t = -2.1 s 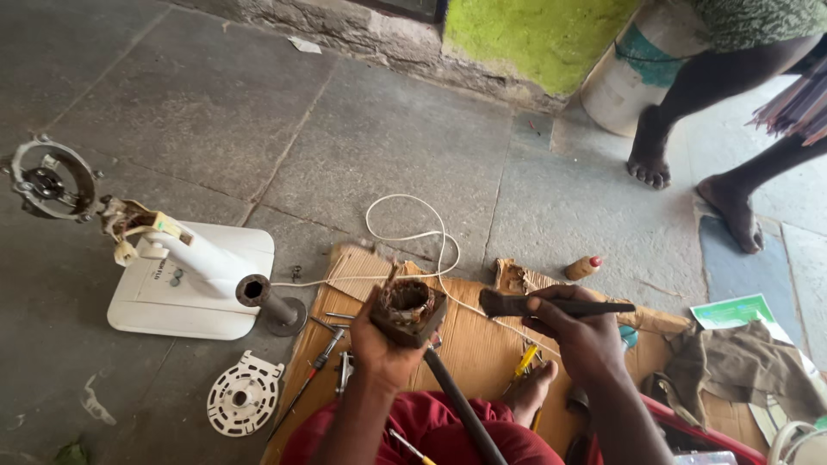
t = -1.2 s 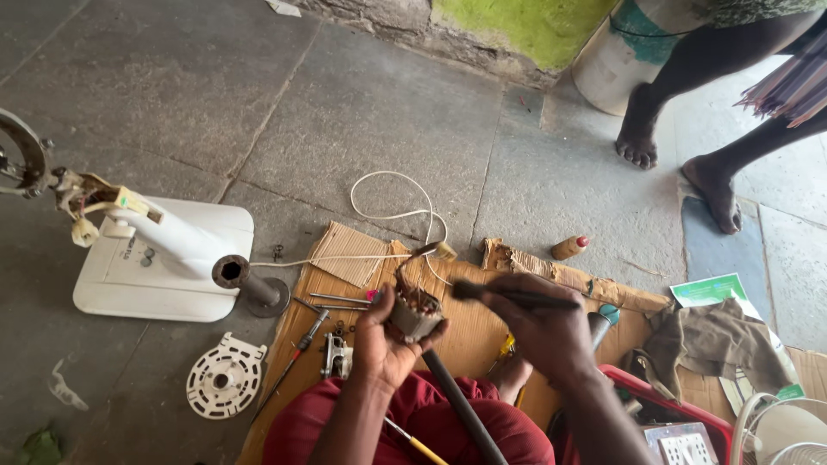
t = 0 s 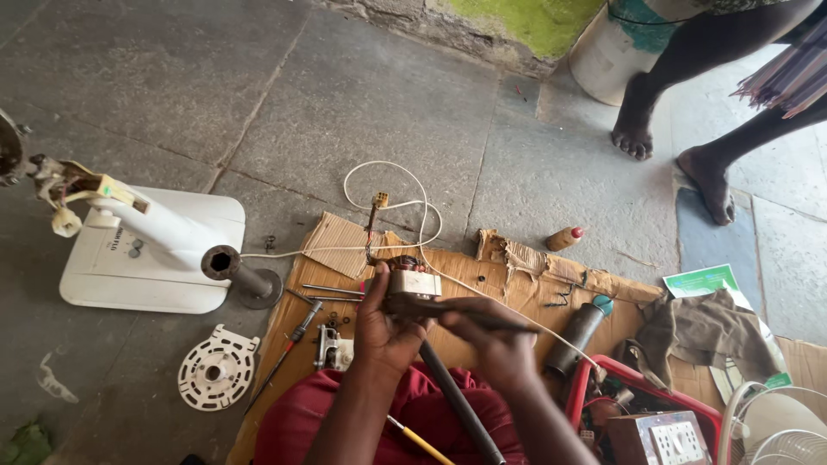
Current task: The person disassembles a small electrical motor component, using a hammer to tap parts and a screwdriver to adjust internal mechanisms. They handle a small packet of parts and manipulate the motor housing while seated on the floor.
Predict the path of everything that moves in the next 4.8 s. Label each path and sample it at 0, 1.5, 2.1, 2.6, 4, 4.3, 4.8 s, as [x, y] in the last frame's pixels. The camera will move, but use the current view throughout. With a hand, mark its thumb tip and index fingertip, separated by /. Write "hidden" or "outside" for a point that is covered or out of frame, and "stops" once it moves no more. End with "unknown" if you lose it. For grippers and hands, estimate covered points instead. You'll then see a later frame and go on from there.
motor stator with copper windings: [412, 287] [408, 286] [417, 299] [407, 293] [446, 302] [414, 277] [422, 284]
dark-handled paintbrush: [459, 314] [454, 310] [458, 306] [500, 290] [553, 311] [530, 345] [487, 319]
left hand: [378, 267]/[400, 272] [391, 269]/[397, 263] [393, 272]/[402, 268] [371, 277]/[416, 280] [425, 263]/[446, 271] [384, 245]/[417, 252] [401, 250]/[411, 251]
right hand: [460, 325]/[459, 314] [497, 316]/[470, 309] [455, 319]/[455, 307] [480, 307]/[481, 296] [552, 307]/[543, 303] [517, 340]/[515, 335] [462, 305]/[457, 302]

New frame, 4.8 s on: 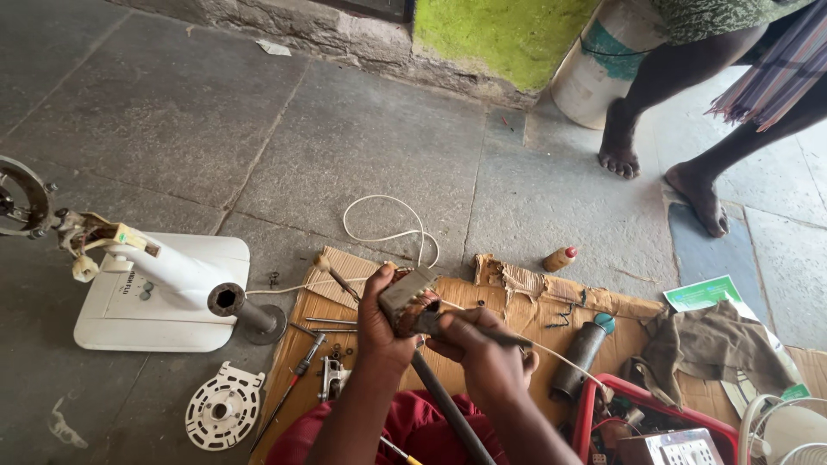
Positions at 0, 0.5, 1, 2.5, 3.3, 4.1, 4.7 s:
motor stator with copper windings: [410, 302] [401, 292] [405, 298] [392, 305] [399, 329] [408, 355] [378, 327]
dark-handled paintbrush: [476, 332] [480, 321] [459, 307] [503, 346] [468, 324] [480, 344] [479, 366]
left hand: [386, 270]/[397, 271] [370, 262]/[389, 261] [372, 265]/[400, 270] [363, 270]/[391, 277] [386, 299]/[396, 296] [392, 318]/[414, 319] [327, 316]/[379, 298]
right hand: [450, 320]/[446, 318] [480, 312]/[475, 308] [473, 328]/[472, 323] [500, 352]/[496, 343] [471, 324]/[470, 316] [496, 348]/[489, 339] [483, 359]/[481, 350]

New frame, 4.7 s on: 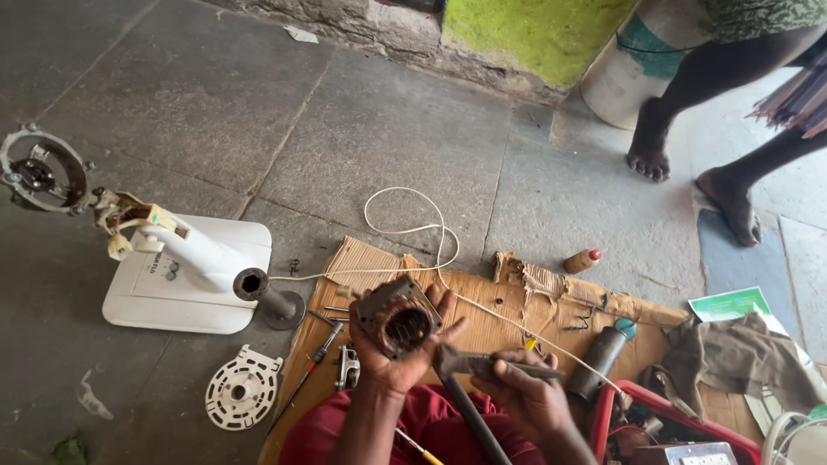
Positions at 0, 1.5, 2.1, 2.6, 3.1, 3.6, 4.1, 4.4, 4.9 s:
motor stator with copper windings: [398, 319] [386, 309] [402, 298] [429, 296] [412, 293] [425, 298] [426, 321] [433, 339] [392, 316]
dark-handled paintbrush: [495, 366] [509, 324] [443, 353] [492, 300] [462, 343] [486, 347] [519, 317] [534, 323] [505, 361]
left hand: [349, 306]/[401, 291] [359, 298]/[391, 296] [374, 303]/[406, 282] [405, 272]/[420, 269] [383, 269]/[397, 268] [391, 277]/[430, 272] [410, 286]/[437, 300] [413, 308]/[440, 311] [342, 298]/[399, 282]
right hand: [500, 358]/[498, 350] [492, 323]/[497, 315] [444, 353]/[441, 340] [490, 318]/[482, 302] [462, 339]/[465, 325] [480, 358]/[482, 342] [532, 331]/[528, 317] [527, 327]/[523, 319] [515, 350]/[505, 346]

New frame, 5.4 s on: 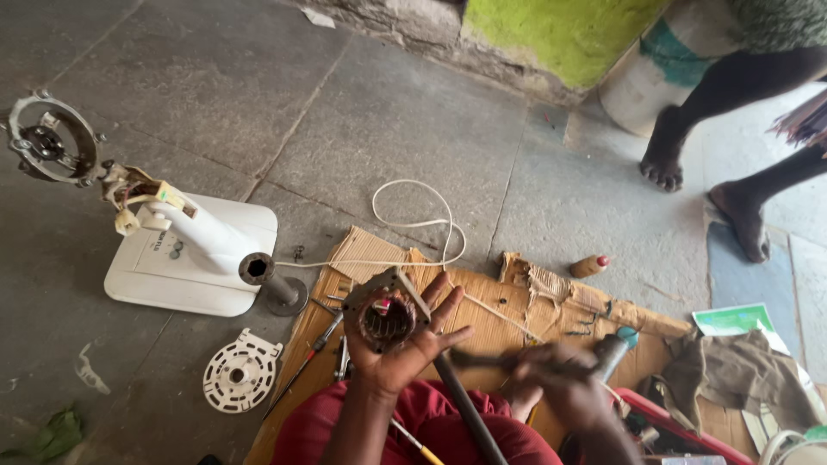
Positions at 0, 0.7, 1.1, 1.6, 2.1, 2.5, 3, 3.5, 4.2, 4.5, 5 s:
motor stator with copper windings: [385, 313] [438, 362] [341, 358] [348, 273] [362, 273] [351, 282] stops
dark-handled paintbrush: [510, 362] [508, 349] [513, 345] [507, 360] [516, 362] [513, 363] [510, 362] [529, 327] [490, 310] [493, 307] [544, 297]
round metal motor end housing: [342, 362] [342, 362] [342, 362] [342, 362] [342, 362] [342, 362] [367, 335] [424, 306] [454, 313] [447, 321] [442, 319]
left hand: [354, 284]/[398, 273] [422, 334]/[452, 323] [320, 327]/[339, 320] [366, 286]/[349, 264] [371, 282]/[345, 251] [361, 341]/[338, 368] [376, 338]/[367, 340] [440, 349]/[402, 267] [446, 347]/[436, 263] [444, 353]/[447, 278] [429, 355]/[430, 258]
right hand: [523, 359]/[515, 354] [535, 337]/[531, 329] [533, 350]/[532, 347] [533, 377]/[549, 365] [536, 370]/[551, 358] [532, 368]/[552, 353] [531, 372]/[545, 361] [554, 335]/[548, 326] [486, 314]/[485, 308] [486, 315]/[486, 307] [527, 303]/[521, 289]

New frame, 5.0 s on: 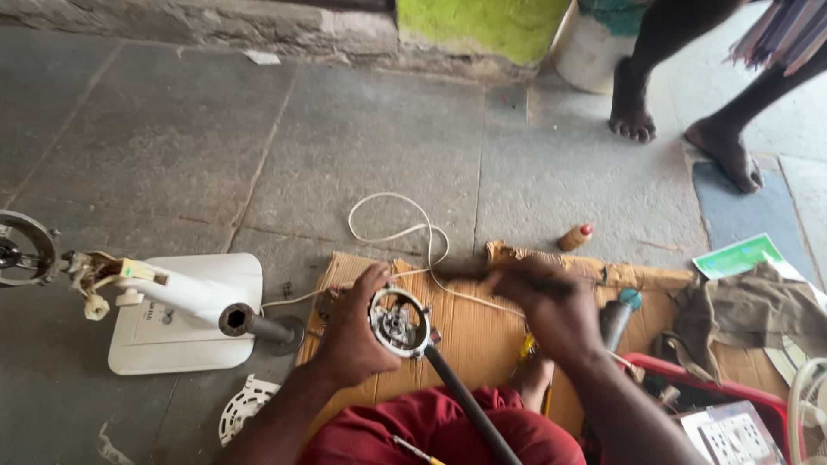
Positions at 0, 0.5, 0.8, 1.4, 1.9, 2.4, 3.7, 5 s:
dark-handled paintbrush: [498, 275] [449, 320] [533, 265] [463, 323] [461, 318] [537, 262] [458, 322] [515, 327]
round metal motor end housing: [399, 322] [409, 325] [403, 327] [428, 348] [412, 337] [401, 338] [419, 352] [346, 363]
left hand: [404, 358]/[383, 263] [418, 351]/[404, 272] [414, 361]/[384, 271] [434, 388]/[420, 285] [421, 374]/[409, 281] [418, 379]/[384, 279] [428, 387]/[413, 298] [358, 363]/[343, 364]
right hand: [483, 286]/[474, 273] [448, 307]/[446, 302] [519, 268]/[513, 259] [461, 325]/[457, 320] [458, 328]/[455, 320] [523, 264]/[519, 253] [454, 323]/[453, 317] [467, 332]/[466, 333]

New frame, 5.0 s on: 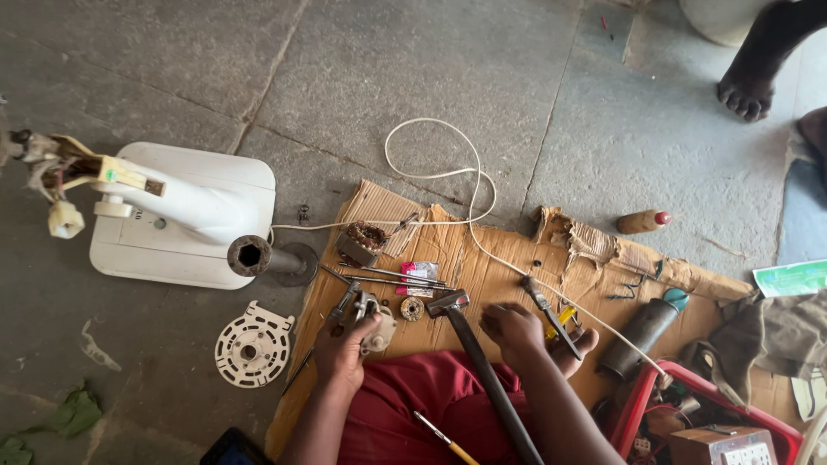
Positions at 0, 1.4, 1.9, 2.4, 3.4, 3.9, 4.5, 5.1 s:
round metal motor end housing: [363, 319] [388, 329] stops
small pink and white parts packet: [417, 278] [420, 352] [373, 341] [415, 354] [435, 316] [440, 323] [462, 343] [445, 364]
yellow utility knife: [562, 320] [562, 320] [561, 325] [602, 319] [475, 361] [464, 358] [495, 389] hidden
left hand: [374, 319]/[354, 311] [421, 340]/[418, 323] [365, 335]/[366, 332] [400, 358]/[404, 344] [435, 318]/[439, 306] [443, 328]/[445, 319] [455, 353]/[452, 350] [442, 363]/[442, 364]
right hand: [491, 307]/[488, 306] [483, 330]/[482, 317] [553, 325]/[564, 340] [615, 312]/[615, 310] [489, 373]/[475, 352] [471, 374]/[459, 340] [477, 359]/[466, 350] [453, 369]/[452, 352]

